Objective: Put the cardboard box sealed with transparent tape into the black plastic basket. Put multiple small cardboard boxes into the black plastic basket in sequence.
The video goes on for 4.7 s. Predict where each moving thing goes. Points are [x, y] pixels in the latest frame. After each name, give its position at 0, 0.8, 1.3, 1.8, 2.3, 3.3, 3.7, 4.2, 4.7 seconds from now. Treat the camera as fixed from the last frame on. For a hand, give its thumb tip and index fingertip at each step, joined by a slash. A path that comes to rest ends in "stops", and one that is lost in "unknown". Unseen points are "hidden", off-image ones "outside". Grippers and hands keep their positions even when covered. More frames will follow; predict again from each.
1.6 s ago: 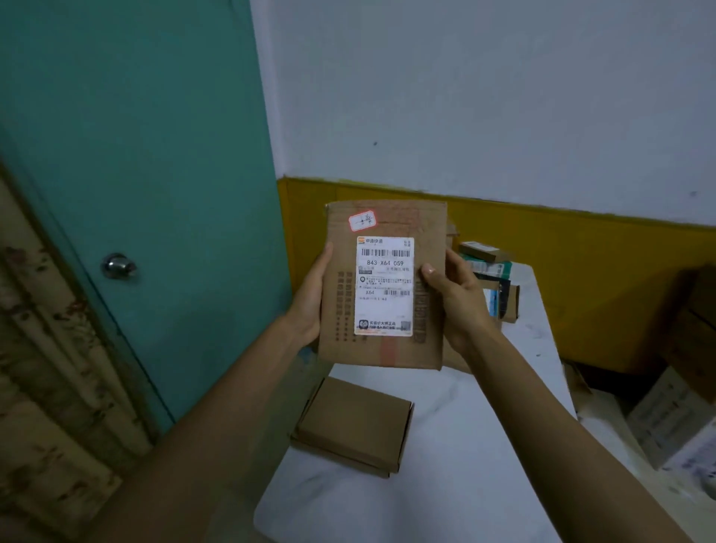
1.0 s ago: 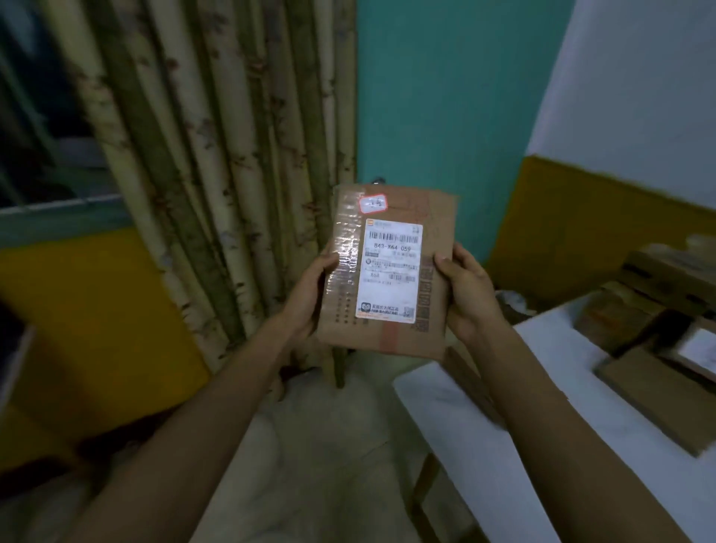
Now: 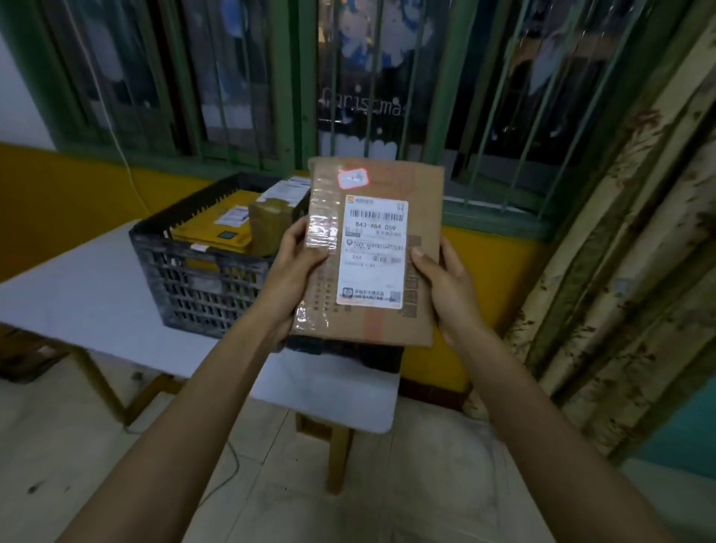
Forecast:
cardboard box sealed with transparent tape: [369, 252] [364, 220] [371, 234] [372, 238] [367, 225] hidden hidden hidden hidden
left hand: [323, 246]/[317, 218] [351, 232]/[356, 225] [372, 247]/[375, 249] [371, 253]/[376, 257] [427, 210]/[434, 215] outside outside outside outside
right hand: [411, 250]/[423, 223] [377, 210]/[376, 204] [370, 240]/[375, 230] [371, 248]/[379, 240] [451, 230]/[441, 238] outside outside outside outside

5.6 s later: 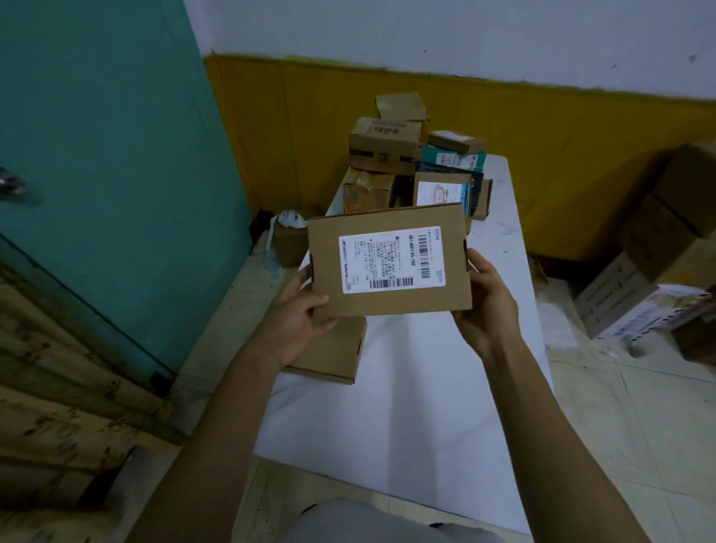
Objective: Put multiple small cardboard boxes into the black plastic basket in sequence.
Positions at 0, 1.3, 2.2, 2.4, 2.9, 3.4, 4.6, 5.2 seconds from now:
flat cardboard box with white label: [389, 261] [356, 190] [376, 231] [373, 233] [143, 359] hidden hidden hidden
left hand: [329, 296]/[325, 262] [395, 265]/[391, 247] [338, 271]/[339, 263] [334, 274]/[333, 266] [132, 462]/[100, 448] unknown
right hand: [465, 271]/[456, 248] [395, 210]/[404, 182] [407, 269]/[416, 240] [404, 269]/[413, 242] [230, 369]/[211, 331] unknown

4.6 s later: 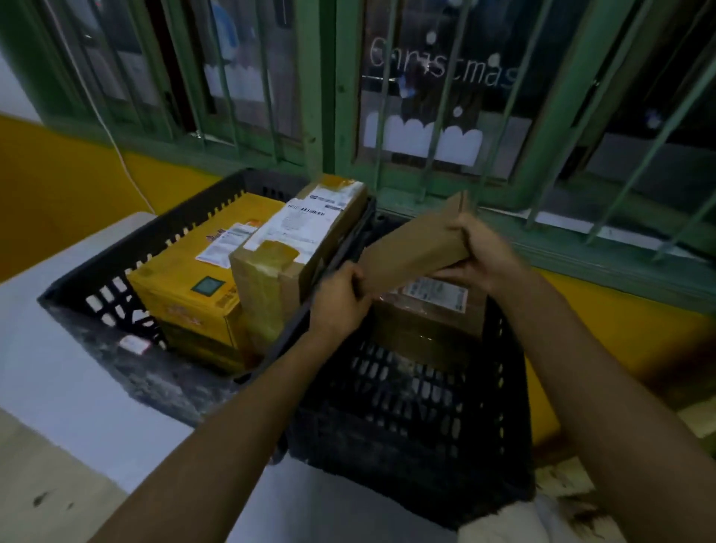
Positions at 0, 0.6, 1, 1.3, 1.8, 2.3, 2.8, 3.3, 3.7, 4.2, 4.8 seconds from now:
flat cardboard box with white label: [414, 249] [373, 257] [375, 263] [377, 273] stops
left hand: [373, 292]/[360, 280] [386, 282]/[398, 291] [379, 294]/[392, 293] [454, 285]/[467, 288] outside unknown
right hand: [442, 222]/[441, 224] [362, 248]/[381, 237] [375, 255]/[388, 239] [479, 272]/[467, 278] unknown

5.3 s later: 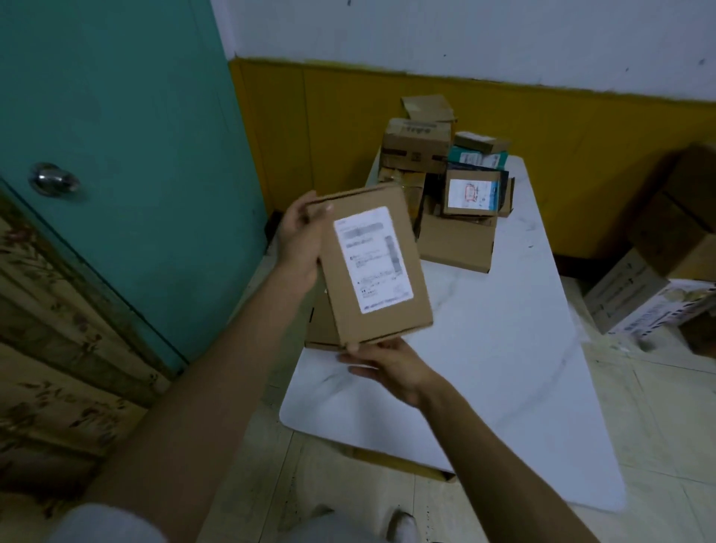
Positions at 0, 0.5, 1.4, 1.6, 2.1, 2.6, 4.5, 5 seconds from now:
flat cardboard box with white label: [371, 264] [399, 220] [390, 235] [374, 237] [152, 383] hidden hidden hidden
left hand: [332, 210]/[317, 194] [355, 247]/[351, 220] [344, 260]/[345, 233] [331, 263]/[330, 235] [128, 477]/[93, 459] unknown
right hand: [348, 349]/[346, 332] [393, 282]/[392, 282] [406, 302]/[404, 289] [397, 302]/[395, 288] [239, 405]/[227, 400] outside unknown

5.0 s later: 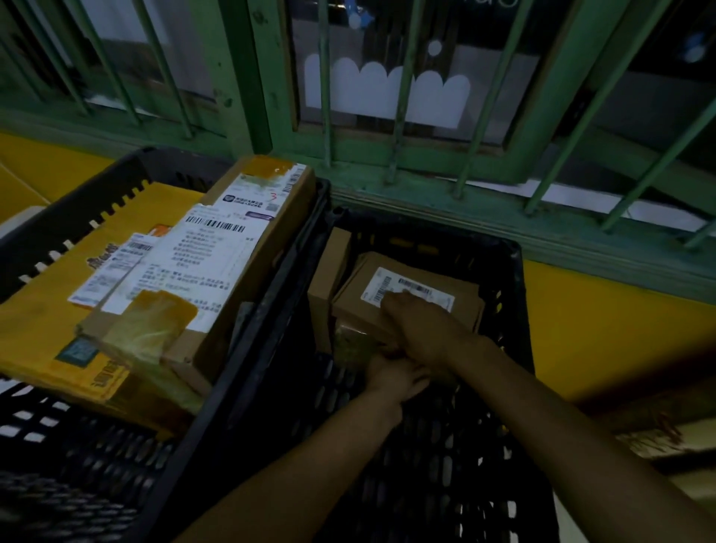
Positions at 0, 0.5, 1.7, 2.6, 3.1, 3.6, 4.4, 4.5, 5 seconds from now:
right hand: [398, 328]/[390, 306] [400, 330]/[405, 287] unknown

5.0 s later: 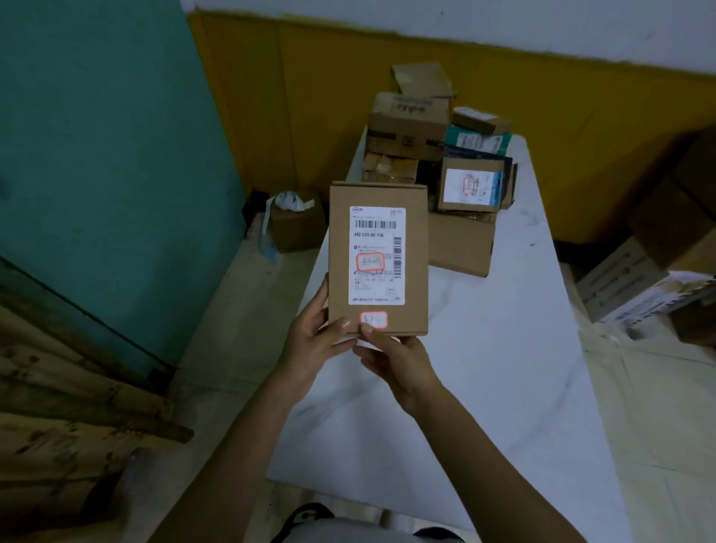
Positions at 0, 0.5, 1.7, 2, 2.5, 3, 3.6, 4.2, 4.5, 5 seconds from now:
flat cardboard box with red-bordered stickers: [378, 260] [370, 253] outside outside hidden hidden hidden hidden hidden hidden
left hand: [354, 317]/[337, 276] [322, 308]/[321, 278] outside outside unknown
right hand: [362, 325]/[370, 310] [392, 315]/[399, 296] outside/[352, 538] outside unknown

